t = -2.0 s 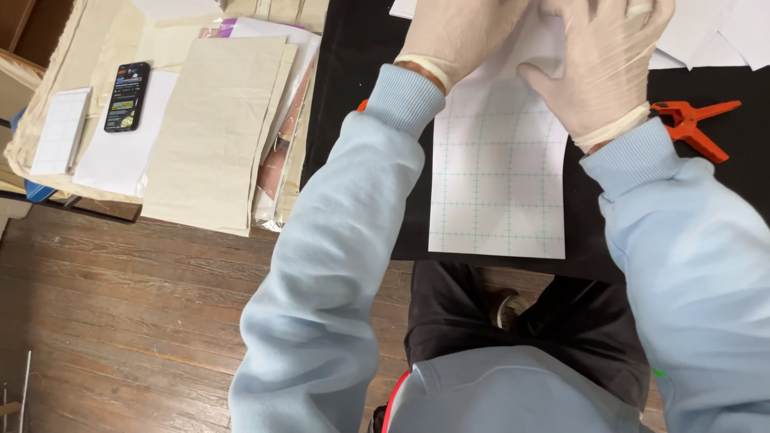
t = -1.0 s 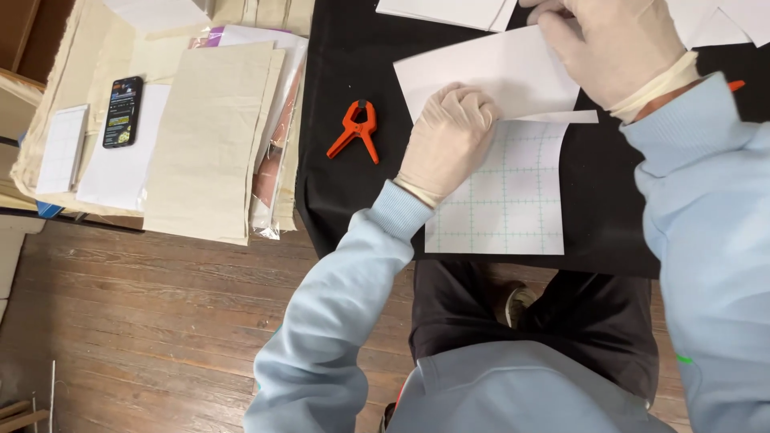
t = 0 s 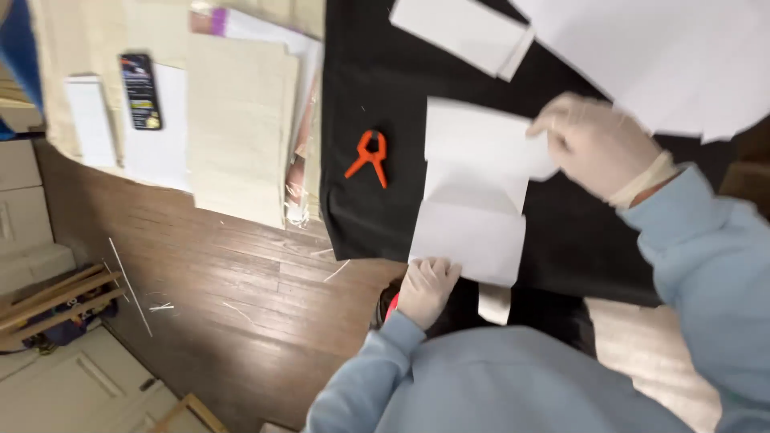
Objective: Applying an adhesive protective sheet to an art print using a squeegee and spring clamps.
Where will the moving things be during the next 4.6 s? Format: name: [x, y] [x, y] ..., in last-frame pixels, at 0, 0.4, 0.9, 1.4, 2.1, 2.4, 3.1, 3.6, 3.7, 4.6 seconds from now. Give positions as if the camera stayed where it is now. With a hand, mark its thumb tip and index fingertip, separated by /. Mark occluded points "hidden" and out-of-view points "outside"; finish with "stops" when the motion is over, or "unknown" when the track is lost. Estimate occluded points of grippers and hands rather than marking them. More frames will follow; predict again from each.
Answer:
purple art print with white back: [484, 136] [472, 183] [470, 185] [477, 177] [483, 191] [491, 190] [488, 193] [486, 192] [485, 191] [501, 179]
glossy backing paper with green grid: [469, 241] [459, 257] [446, 268] [452, 272] [463, 274] [465, 276] [471, 283] [479, 285] [480, 285] [480, 274]
white adhesive sheet: [475, 186] [462, 215] [451, 226] [452, 228] [455, 234] [459, 238] [457, 238] [453, 237] [454, 236] [465, 229]
left hand: [442, 276]/[452, 265] [451, 293]/[449, 283] [435, 304]/[429, 306] [438, 313]/[432, 311] [436, 302]/[425, 294] [438, 298]/[403, 293] [438, 303]/[433, 290] [442, 292]/[430, 290] [441, 293]/[429, 288] [449, 296]/[427, 277]
right hand: [549, 137]/[538, 136] [519, 170]/[509, 177] [521, 174]/[514, 183] [534, 166]/[526, 177] [534, 180]/[527, 185] [540, 175]/[533, 183] [537, 178]/[531, 185] [537, 177]/[531, 184] [534, 176]/[529, 183] [544, 161]/[536, 169]

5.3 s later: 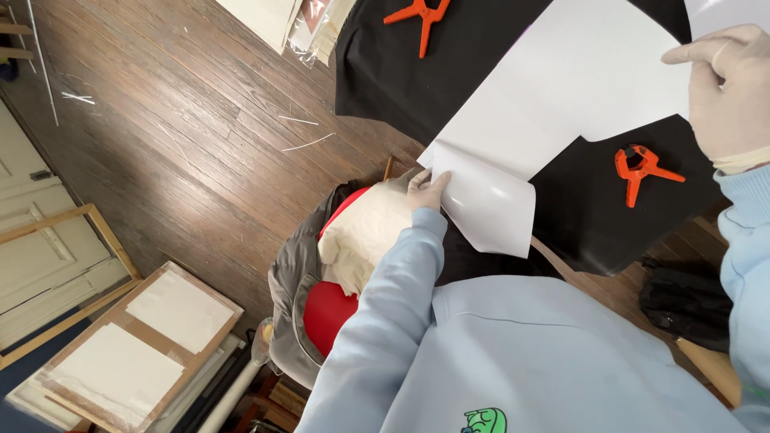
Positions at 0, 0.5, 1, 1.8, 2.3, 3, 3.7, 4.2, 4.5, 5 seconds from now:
glossy backing paper with green grid: [484, 198] [479, 204] [482, 194] [495, 195] [493, 195] [494, 201] [506, 207] [528, 191] [528, 199] [533, 190]
left hand: [449, 173]/[431, 171] [442, 182]/[432, 165] [445, 184]/[432, 157] [441, 168]/[427, 168] [439, 178]/[427, 155] [435, 188]/[434, 171] [440, 189]/[438, 169] [445, 184]/[444, 184] [459, 198]/[462, 200] [457, 195]/[463, 195]
right hand: [706, 53]/[680, 60] [706, 54]/[682, 62] [718, 44]/[688, 53] [715, 50]/[686, 60] [725, 54]/[691, 55] [734, 59]/[700, 57] [730, 61]/[697, 56] [727, 51]/[696, 55] [722, 46]/[692, 52] [729, 50]/[697, 50]

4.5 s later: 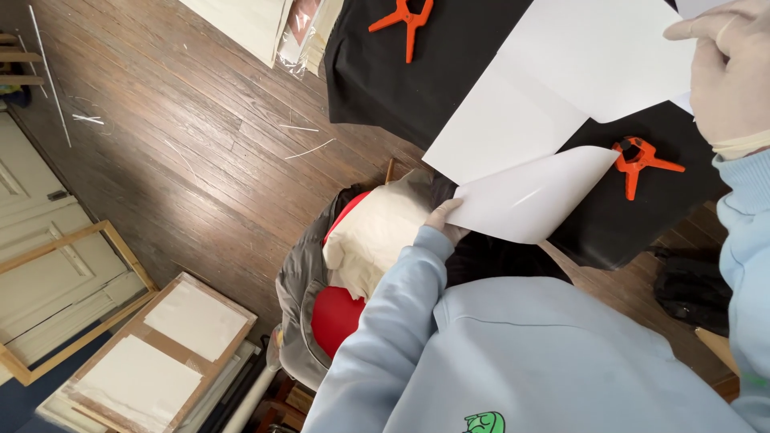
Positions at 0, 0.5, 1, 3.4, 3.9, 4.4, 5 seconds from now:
purple art print with white back: [604, 51] [607, 51] [612, 48] hidden outside outside outside
glossy backing paper with green grid: [529, 196] [533, 187] [523, 197] [476, 225] [401, 179] outside outside
white adhesive sheet: [505, 120] [504, 118] [497, 117] hidden outside outside outside
left hand: [459, 198]/[463, 201] [457, 196]/[464, 195] [456, 212]/[464, 210] [420, 265]/[422, 266] [365, 166]/[370, 149] outside outside
right hand: [713, 36]/[683, 43] [719, 39]/[688, 41] [725, 39]/[701, 33] unknown

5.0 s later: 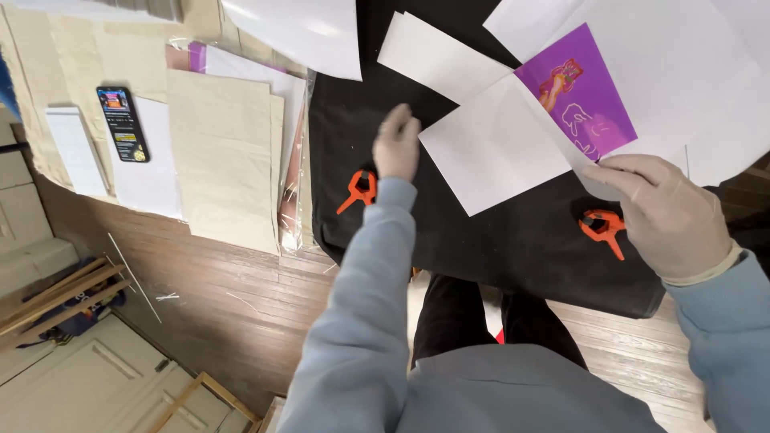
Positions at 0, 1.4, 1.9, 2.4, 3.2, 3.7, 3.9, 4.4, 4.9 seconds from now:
purple art print with white back: [577, 94] [471, 186] [483, 195] [479, 194] [465, 224] [469, 234] [469, 236] [468, 237] [485, 235]
glossy backing paper with green grid: [301, 30] [301, 30] [301, 13] [326, 26] [500, 148] [490, 163] [491, 165] stops
white adhesive sheet: [493, 144] [448, 249] [458, 255] [459, 256] [459, 250] [458, 249] [461, 250] [468, 253] [473, 250]
left hand: [402, 111]/[397, 102] [339, 121]/[314, 109] [274, 50]/[250, 29] [284, 4]/outside [423, 182]/[428, 162] [419, 201]/[423, 187] [419, 202]/[423, 190] [449, 237]/[436, 189] [444, 234]/[464, 216]
right hand: [628, 187]/[595, 169] [544, 251]/[513, 237] [549, 265]/[520, 243] [532, 262]/[505, 240] [525, 249]/[497, 235] [523, 251]/[501, 239] [522, 247]/[502, 239] [518, 254]/[501, 241] [513, 253]/[500, 244]

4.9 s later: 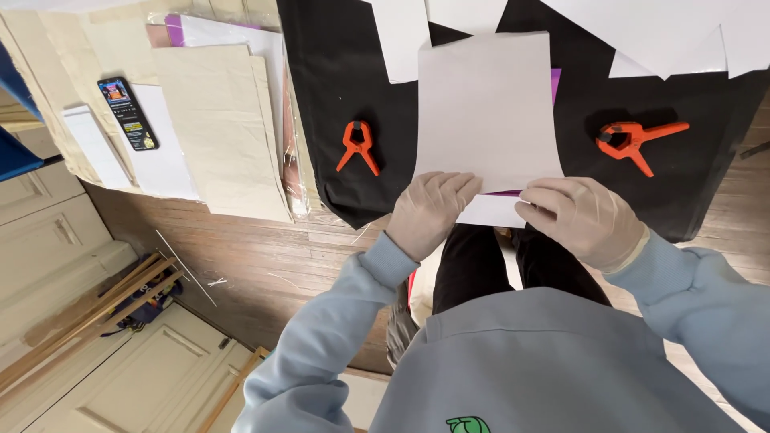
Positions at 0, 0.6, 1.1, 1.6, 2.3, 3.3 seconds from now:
purple art print with white back: [503, 192] [556, 91] [561, 87] hidden hidden hidden
glossy backing paper with green grid: [487, 114] [486, 121] [493, 122] [491, 124] [468, 124] [495, 137]
white adhesive sheet: [491, 210] [493, 213] [498, 214] [492, 215] [485, 215] [510, 228]
left hand: [458, 197]/[475, 175] [455, 197]/[474, 175] [456, 195]/[478, 176] [455, 202]/[472, 176] [468, 191]/[476, 181] [478, 210]/[495, 184]
right hand: [538, 207]/[521, 200] [541, 199]/[539, 182] [555, 201]/[549, 190] [555, 210]/[542, 196] [539, 203]/[536, 192] outside

